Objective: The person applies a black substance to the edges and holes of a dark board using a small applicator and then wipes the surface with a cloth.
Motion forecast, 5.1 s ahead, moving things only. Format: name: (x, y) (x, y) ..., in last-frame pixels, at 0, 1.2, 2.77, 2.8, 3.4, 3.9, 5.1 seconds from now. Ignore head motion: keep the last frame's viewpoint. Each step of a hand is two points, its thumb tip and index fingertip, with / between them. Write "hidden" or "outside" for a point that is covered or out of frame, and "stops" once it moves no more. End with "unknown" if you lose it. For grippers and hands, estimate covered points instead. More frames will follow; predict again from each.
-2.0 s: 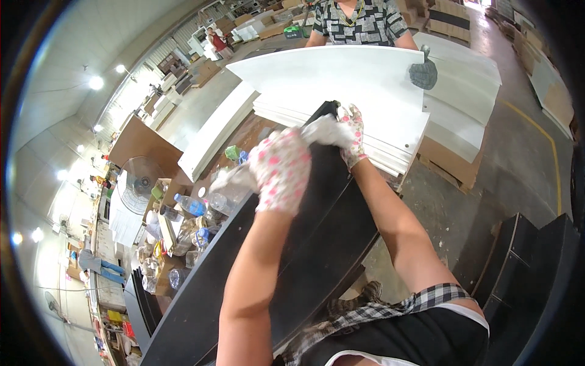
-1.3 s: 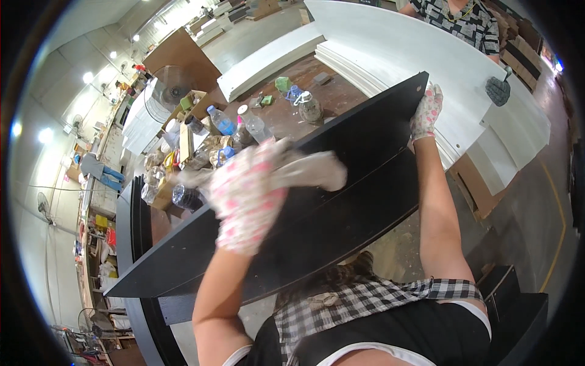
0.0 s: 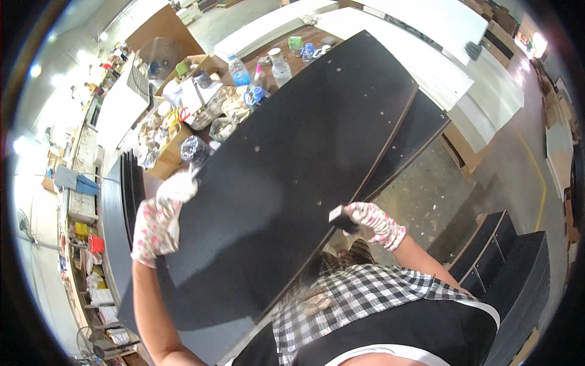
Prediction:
crumpled white cloth: (178, 188) (166, 356) outside outside (174, 361) (161, 330) (161, 233)
small dark sponge block: (343, 220) (187, 296) (207, 241) (206, 243) (218, 225) (228, 209) (250, 180)
long black board: (279, 178) (177, 286) (199, 302) (199, 301) (164, 270) stops
left hand: (180, 203)/(180, 198) (164, 353)/(165, 348) outside outside (182, 355)/(179, 359) (168, 316)/(164, 313) (164, 243)/(157, 234)
right hand: (351, 213)/(342, 213) (183, 290)/(187, 291) (203, 231)/(204, 235) (202, 233)/(203, 237) (215, 217)/(215, 221) (231, 202)/(229, 206) (251, 174)/(248, 174)

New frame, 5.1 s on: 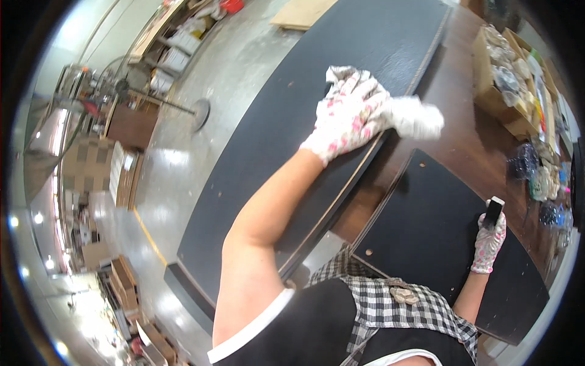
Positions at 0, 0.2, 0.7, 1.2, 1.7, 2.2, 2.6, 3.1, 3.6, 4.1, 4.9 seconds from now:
crumpled white cloth: (388, 108) (313, 198) (213, 229) (161, 226) (185, 224) (429, 222) (432, 205) (435, 207) (438, 209) (406, 170) (437, 213)
small dark sponge block: (494, 211) (493, 198) (481, 178) (491, 203) (491, 219) (486, 189) (427, 138) (428, 141) (448, 112) (414, 75) (433, 145)
left hand: (375, 120)/(379, 98) (307, 217)/(310, 190) (205, 233)/(199, 220) (170, 236)/(167, 234) (186, 218)/(180, 215) (414, 219)/(425, 205) (436, 239)/(449, 223) (439, 244)/(454, 227) (427, 208)/(427, 188) (384, 178)/(390, 153) (432, 242)/(450, 229)
right hand: (503, 215)/(497, 204) (502, 201)/(496, 187) (490, 182)/(481, 173) (496, 206)/(490, 193) (497, 223)/(493, 214) (483, 192)/(486, 184) (430, 145)/(427, 139) (431, 144)/(428, 139) (453, 118)/(450, 102) (419, 73)/(415, 63) (434, 149)/(433, 144)

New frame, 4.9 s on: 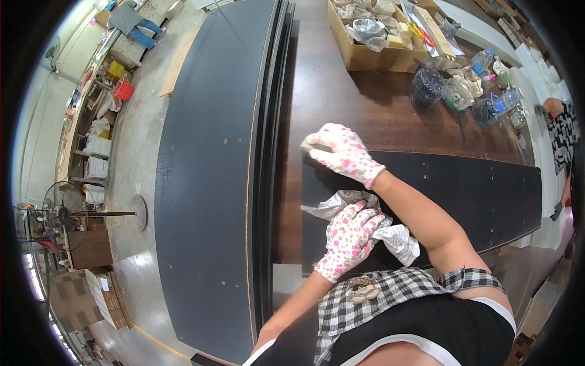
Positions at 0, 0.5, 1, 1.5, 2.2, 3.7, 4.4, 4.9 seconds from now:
crumpled white cloth: (358, 208) (347, 206) (372, 212) (378, 213) (376, 209) (398, 202) (410, 202) (424, 202)
small dark sponge block: (310, 146) (304, 153) (344, 151) (390, 151) (427, 147) (516, 159) (471, 153) (485, 155)
left hand: (371, 237)/(382, 215) (376, 232)/(377, 212) (376, 225)/(373, 210) (372, 225)/(367, 213) (370, 224)/(372, 204) (394, 211)/(391, 194) (403, 211)/(406, 195) (417, 214)/(424, 197)
right hand: (312, 151)/(311, 146) (313, 160)/(312, 154) (358, 158)/(355, 151) (402, 159)/(401, 152) (435, 156)/(434, 153) (520, 166)/(518, 162) (472, 162)/(471, 157) (475, 160)/(474, 155)

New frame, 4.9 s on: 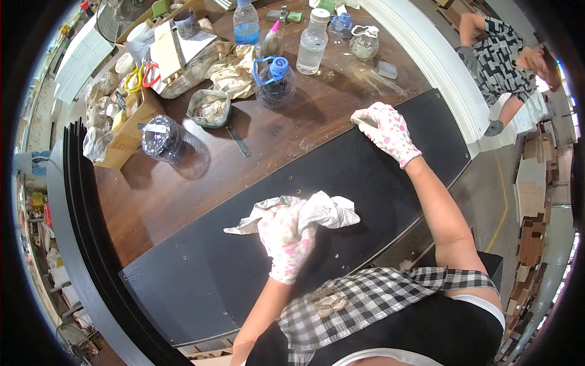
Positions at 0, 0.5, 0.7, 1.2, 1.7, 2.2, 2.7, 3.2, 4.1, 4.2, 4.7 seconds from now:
crumpled white cloth: (306, 210) (286, 222) (269, 229) (265, 227) (276, 220) (299, 215) (213, 325) (171, 290) (401, 108) (416, 97) (446, 63)
small dark sponge block: (359, 119) (401, 96) (434, 81) (396, 99) (430, 83) (331, 133) (165, 240) (139, 242) (459, 152) (481, 149) (486, 149)
left hand: (307, 224)/(302, 207) (282, 234)/(268, 218) (267, 240)/(249, 228) (271, 242)/(243, 227) (282, 229)/(252, 217) (306, 230)/(296, 216) (222, 331)/(211, 324) (170, 296)/(158, 285) (401, 115)/(391, 109) (418, 104)/(408, 99) (450, 72)/(446, 72)
right hand: (348, 132)/(345, 127) (403, 102)/(399, 99) (432, 84)/(432, 83) (403, 101)/(399, 99) (430, 86)/(430, 86) (336, 143)/(334, 135) (172, 248)/(168, 240) (150, 251)/(144, 242) (466, 161)/(467, 146) (480, 159)/(483, 146) (488, 159)/(493, 147)

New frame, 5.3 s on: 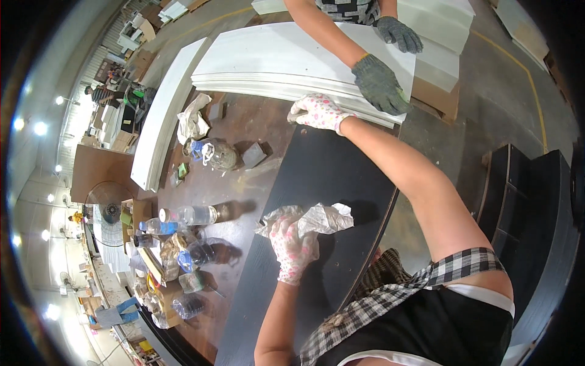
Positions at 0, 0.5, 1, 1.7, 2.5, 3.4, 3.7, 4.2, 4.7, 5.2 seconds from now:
crumpled white cloth: (309, 220) (313, 202) (380, 195) (341, 275) (322, 307) (328, 356) (331, 357) (325, 356) (316, 352) (327, 350)
small dark sponge block: (293, 116) (450, 168) (457, 203) (403, 168) (356, 279) (297, 349) (292, 348) outside outside (290, 355)
left hand: (308, 233)/(301, 220) (313, 210)/(303, 193) (390, 227)/(404, 215) (356, 303)/(371, 292) (345, 329)/(355, 316) (323, 360)/(321, 351) (325, 362)/(322, 352) (321, 358)/(317, 352) (326, 348)/(316, 339) (321, 349)/(322, 342)
right hand: (299, 124)/(295, 117) (452, 179)/(450, 167) (454, 214)/(458, 201) (403, 181)/(402, 167) (366, 279)/(362, 272) (306, 347)/(301, 343) (301, 350)/(294, 350) outside outside (301, 356)/(293, 354)

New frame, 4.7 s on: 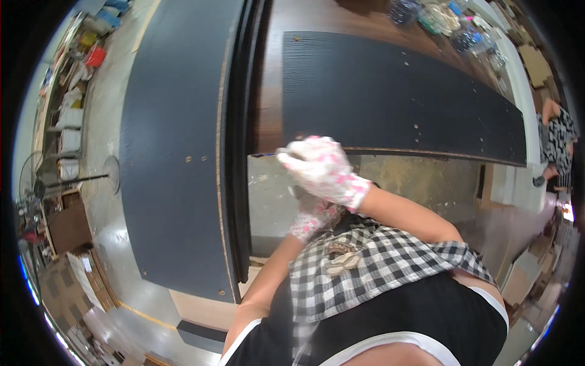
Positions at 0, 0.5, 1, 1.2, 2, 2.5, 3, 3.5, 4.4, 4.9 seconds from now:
crumpled white cloth: (306, 199) (340, 208) (388, 208) (414, 217) (494, 202) (505, 178) (505, 178) (315, 204) (212, 162) (326, 59)
small dark sponge block: (284, 154) (361, 158) (437, 158) (490, 171) (521, 191) (486, 241) (494, 251) (513, 171) (505, 161) (516, 174)
left hand: (337, 204)/(330, 185) (344, 198)/(342, 193) (374, 206)/(371, 200) (401, 214)/(403, 202) (488, 203)/(500, 195) (491, 194)/(503, 196) (492, 205)/(504, 201) (311, 230)/(332, 209) (233, 183)/(212, 156) (361, 99)/(353, 65)
right hand: (298, 166)/(291, 157) (373, 173)/(373, 160) (433, 170)/(439, 159) (475, 174)/(482, 167) (517, 193)/(520, 190) (482, 243)/(488, 242) (490, 253)/(497, 250) (510, 179)/(519, 170) (501, 169)/(505, 156) (514, 182)/(521, 172)

